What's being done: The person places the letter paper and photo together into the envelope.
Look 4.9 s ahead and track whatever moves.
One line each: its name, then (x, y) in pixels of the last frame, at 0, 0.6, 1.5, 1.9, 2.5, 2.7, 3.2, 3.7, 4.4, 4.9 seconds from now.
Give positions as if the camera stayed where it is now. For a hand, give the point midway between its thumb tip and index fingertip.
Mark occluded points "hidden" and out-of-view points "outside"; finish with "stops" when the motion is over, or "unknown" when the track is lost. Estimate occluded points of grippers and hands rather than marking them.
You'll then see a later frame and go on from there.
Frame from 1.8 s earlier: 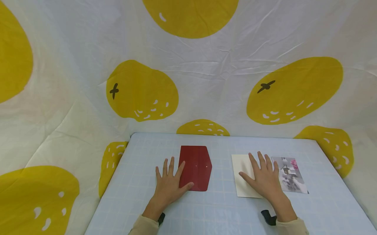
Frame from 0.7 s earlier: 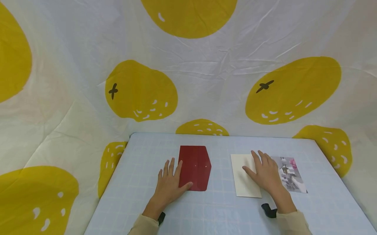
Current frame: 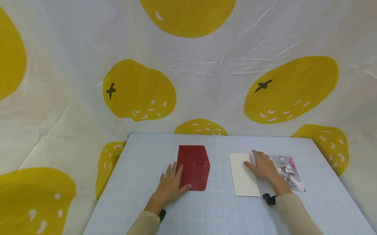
white folded letter paper: (244, 174) (244, 174) (244, 174) (244, 175) (244, 176) (243, 175) (239, 170) (232, 164) (217, 159) (213, 157)
right hand: (250, 158) (248, 159) (248, 160) (250, 159) (252, 158) (252, 157) (250, 152) (243, 146) (227, 142) (224, 140)

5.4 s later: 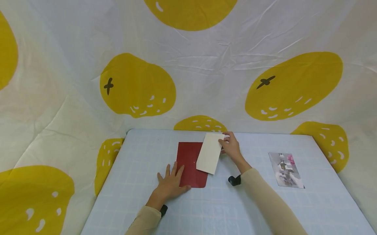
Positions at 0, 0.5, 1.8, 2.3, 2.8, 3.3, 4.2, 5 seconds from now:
white folded letter paper: (210, 153) (208, 158) (204, 165) (203, 165) stops
right hand: (221, 137) (218, 141) (211, 148) (208, 147) (204, 146) (205, 147) (207, 164) (203, 163)

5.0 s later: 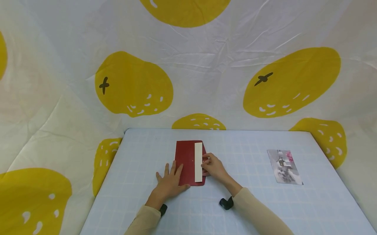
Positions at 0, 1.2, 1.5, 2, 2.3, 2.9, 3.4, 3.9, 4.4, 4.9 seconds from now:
right hand: (201, 162) (200, 162) (200, 162) (197, 162) (198, 164) (197, 167) (195, 163) (196, 163) (208, 159) (233, 153)

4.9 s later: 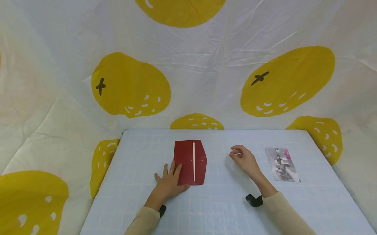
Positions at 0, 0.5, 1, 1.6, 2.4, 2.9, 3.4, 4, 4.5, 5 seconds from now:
gray and pink photo: (282, 164) (282, 164) (282, 164) (282, 164) (282, 165) (277, 166) (268, 164) (254, 161) (240, 157) (228, 155)
right hand: (231, 153) (259, 147) (279, 145) (284, 152) (289, 154) (286, 153) (278, 151) (264, 147) (249, 143) (237, 140)

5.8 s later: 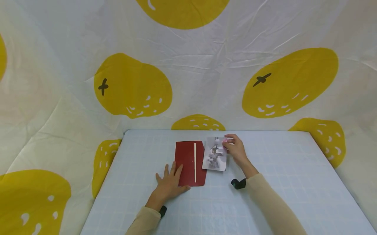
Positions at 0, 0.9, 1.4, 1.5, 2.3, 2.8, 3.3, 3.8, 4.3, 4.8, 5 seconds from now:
gray and pink photo: (216, 154) (207, 157) (204, 159) (203, 159) (200, 160) stops
right hand: (224, 140) (215, 144) (212, 146) (211, 146) (204, 147) (202, 147) (200, 148) (202, 151) (204, 157) stops

